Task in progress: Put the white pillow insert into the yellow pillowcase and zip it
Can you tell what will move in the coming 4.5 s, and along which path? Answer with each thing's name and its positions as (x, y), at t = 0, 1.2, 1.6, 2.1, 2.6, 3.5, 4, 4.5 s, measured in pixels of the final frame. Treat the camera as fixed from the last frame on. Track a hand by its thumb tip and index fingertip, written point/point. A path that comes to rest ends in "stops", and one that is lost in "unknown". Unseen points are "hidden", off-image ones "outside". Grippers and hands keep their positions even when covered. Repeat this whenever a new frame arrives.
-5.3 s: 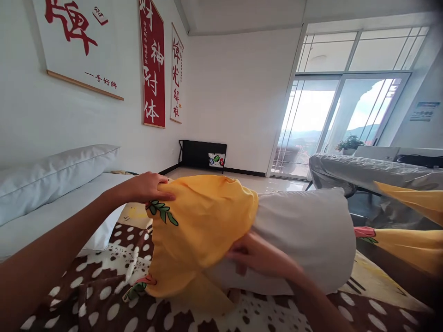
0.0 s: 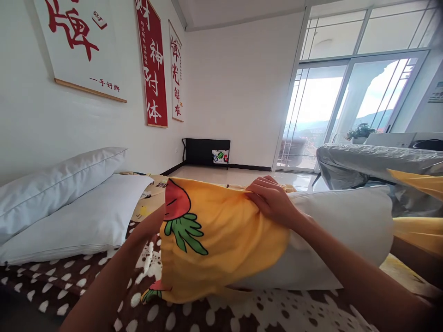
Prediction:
white pillow insert: (305, 244) (282, 244) (275, 238) (265, 240) (258, 242) (276, 217) (270, 226) (265, 225)
yellow rabbit-print pillowcase: (218, 238) (201, 201) (187, 198) (188, 218) (189, 235) (191, 230) (191, 223) (191, 224)
right hand: (247, 193)/(247, 199) (269, 195)/(267, 194) (261, 185)/(262, 185) unknown

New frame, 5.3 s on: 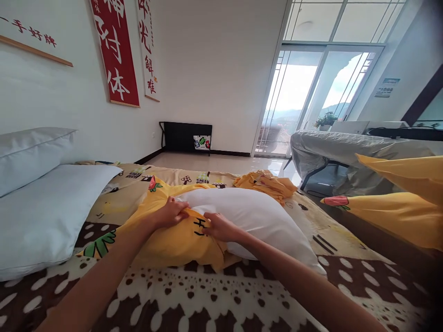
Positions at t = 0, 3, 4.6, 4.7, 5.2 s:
yellow rabbit-print pillowcase: (170, 235) (218, 189) (217, 240) (219, 240) (223, 236)
left hand: (188, 213)/(188, 212) (167, 210)/(170, 196) (164, 305)/(161, 315) (160, 300)/(155, 314) (163, 299)/(158, 316)
right hand: (201, 231)/(206, 227) (223, 250)/(222, 241) (306, 289)/(307, 302) (320, 291)/(319, 302) (326, 306)/(314, 308)

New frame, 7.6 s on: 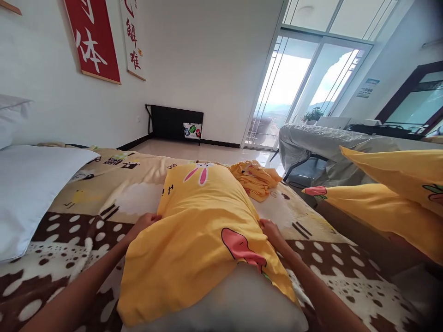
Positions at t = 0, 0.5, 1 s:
yellow rabbit-print pillowcase: (201, 235) (199, 240) (198, 225)
right hand: (259, 220)/(260, 228) (254, 232)/(254, 239) (271, 257)/(263, 237)

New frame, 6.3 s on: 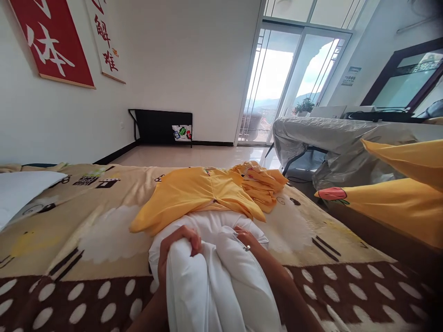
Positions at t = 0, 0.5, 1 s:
left hand: (185, 237)/(191, 252) (212, 233)/(215, 245) (220, 246)/(217, 256)
right hand: (226, 247)/(233, 262) (220, 253)/(231, 264) (217, 258)/(231, 269)

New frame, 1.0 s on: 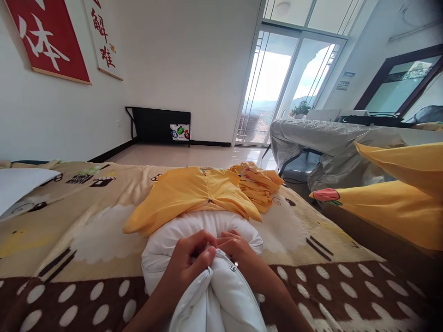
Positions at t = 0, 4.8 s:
white pillow insert: (211, 272) (200, 279)
yellow rabbit-print pillowcase: (192, 194) (176, 200)
left hand: (216, 246)/(213, 256) (167, 227)/(168, 232)
right hand: (213, 258)/(227, 269) (194, 236)/(207, 245)

